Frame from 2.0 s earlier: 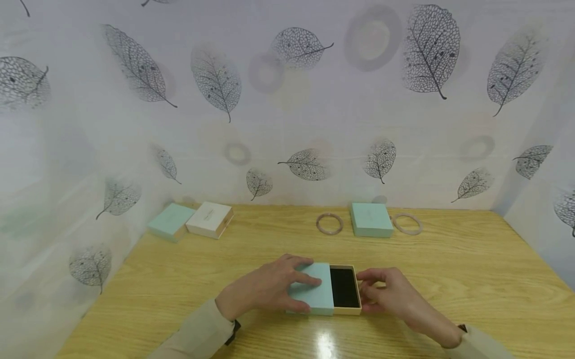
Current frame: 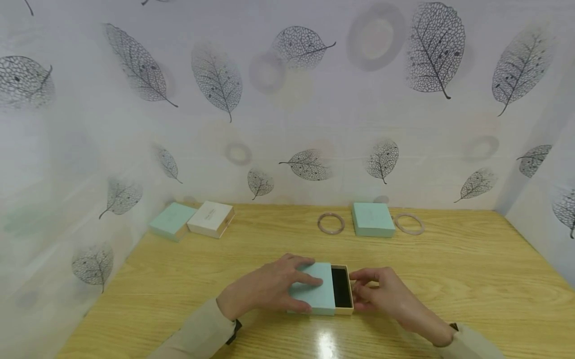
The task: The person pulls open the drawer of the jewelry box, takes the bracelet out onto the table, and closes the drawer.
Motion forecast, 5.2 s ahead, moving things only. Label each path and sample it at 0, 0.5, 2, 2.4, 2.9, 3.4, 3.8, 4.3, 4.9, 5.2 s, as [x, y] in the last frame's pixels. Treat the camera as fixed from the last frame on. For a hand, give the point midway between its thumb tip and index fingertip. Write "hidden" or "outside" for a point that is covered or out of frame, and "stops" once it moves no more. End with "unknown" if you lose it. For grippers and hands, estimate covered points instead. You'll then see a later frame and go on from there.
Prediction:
right hand: [352, 286] [350, 286] [343, 286] [341, 286] [339, 285] [335, 285] [334, 285] [332, 285] [340, 283] [353, 278]

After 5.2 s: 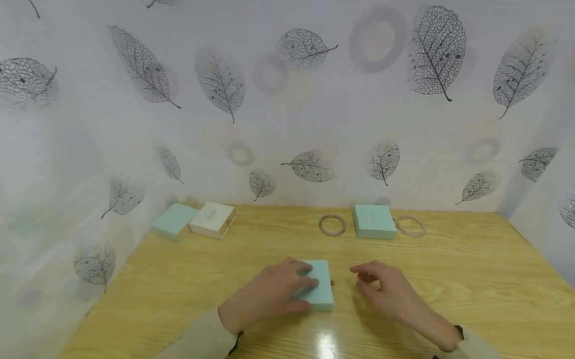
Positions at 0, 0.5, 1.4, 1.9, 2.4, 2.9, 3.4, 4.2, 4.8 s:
mint green jewelry box: [312, 285] [305, 269] [299, 238] [298, 226] [298, 220] stops
white jewelry box: [213, 220] [213, 220] [213, 220] [213, 220] [213, 220] [213, 220] [213, 220] [216, 226] [238, 254]
left hand: [314, 297] [306, 280] [301, 245] [301, 232] [301, 227] [301, 225] [264, 224] [230, 245] [250, 266]
right hand: [354, 279] [366, 279] [373, 281] [372, 281] [374, 282] stops

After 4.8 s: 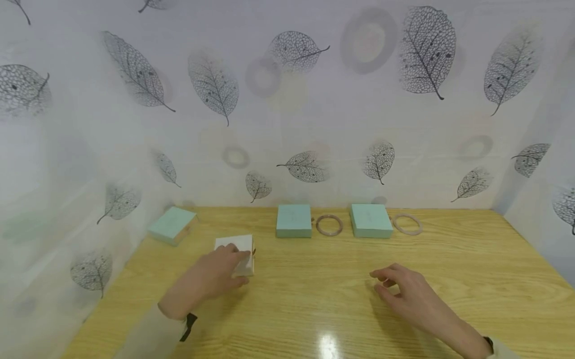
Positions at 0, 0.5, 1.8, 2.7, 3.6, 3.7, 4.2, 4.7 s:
white jewelry box: [234, 255] [233, 258] [283, 289] [313, 299] stops
left hand: [247, 268] [240, 263] [289, 297] [319, 308] stops
right hand: [373, 284] [374, 285] [352, 296] [334, 299] [334, 293] [335, 292] [338, 291] [341, 293]

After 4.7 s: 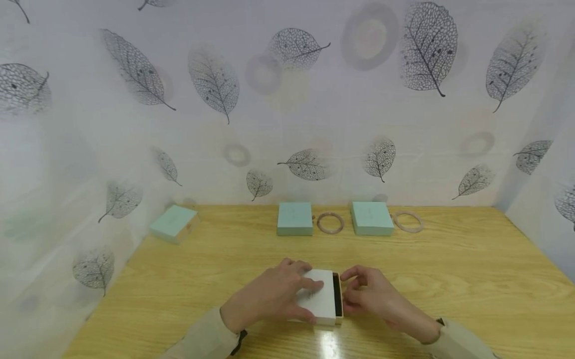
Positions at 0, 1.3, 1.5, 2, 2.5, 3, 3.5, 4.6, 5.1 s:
right hand: [342, 290] [349, 292] [350, 292] [354, 292] [356, 291] [359, 291] [361, 291] [368, 291] [372, 292]

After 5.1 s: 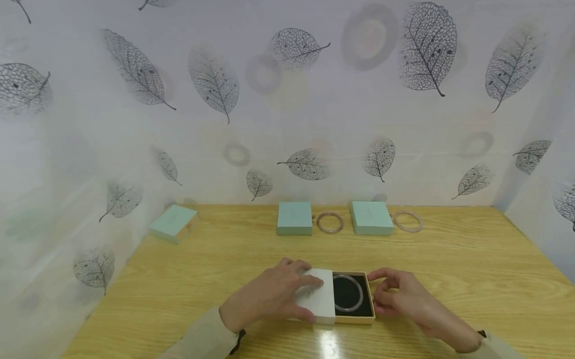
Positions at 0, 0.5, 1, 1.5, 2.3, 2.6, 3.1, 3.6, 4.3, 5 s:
right hand: [371, 291] [373, 287] [372, 283] [373, 282] [380, 284] [383, 276] [369, 275] [360, 280] stops

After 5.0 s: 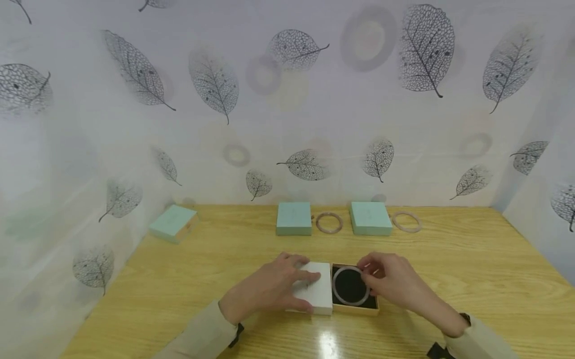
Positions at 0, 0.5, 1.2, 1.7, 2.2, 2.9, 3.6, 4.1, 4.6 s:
translucent mauve bangle bracelet: [350, 285] [352, 272] [317, 245] [295, 245] [281, 243] [257, 237] [258, 223] stops
left hand: [317, 295] [306, 300] [306, 299] [305, 299] [304, 299] stops
right hand: [359, 275] [362, 264] [326, 233] [302, 234] [285, 236] [265, 236] [259, 230] [258, 227] [266, 228]

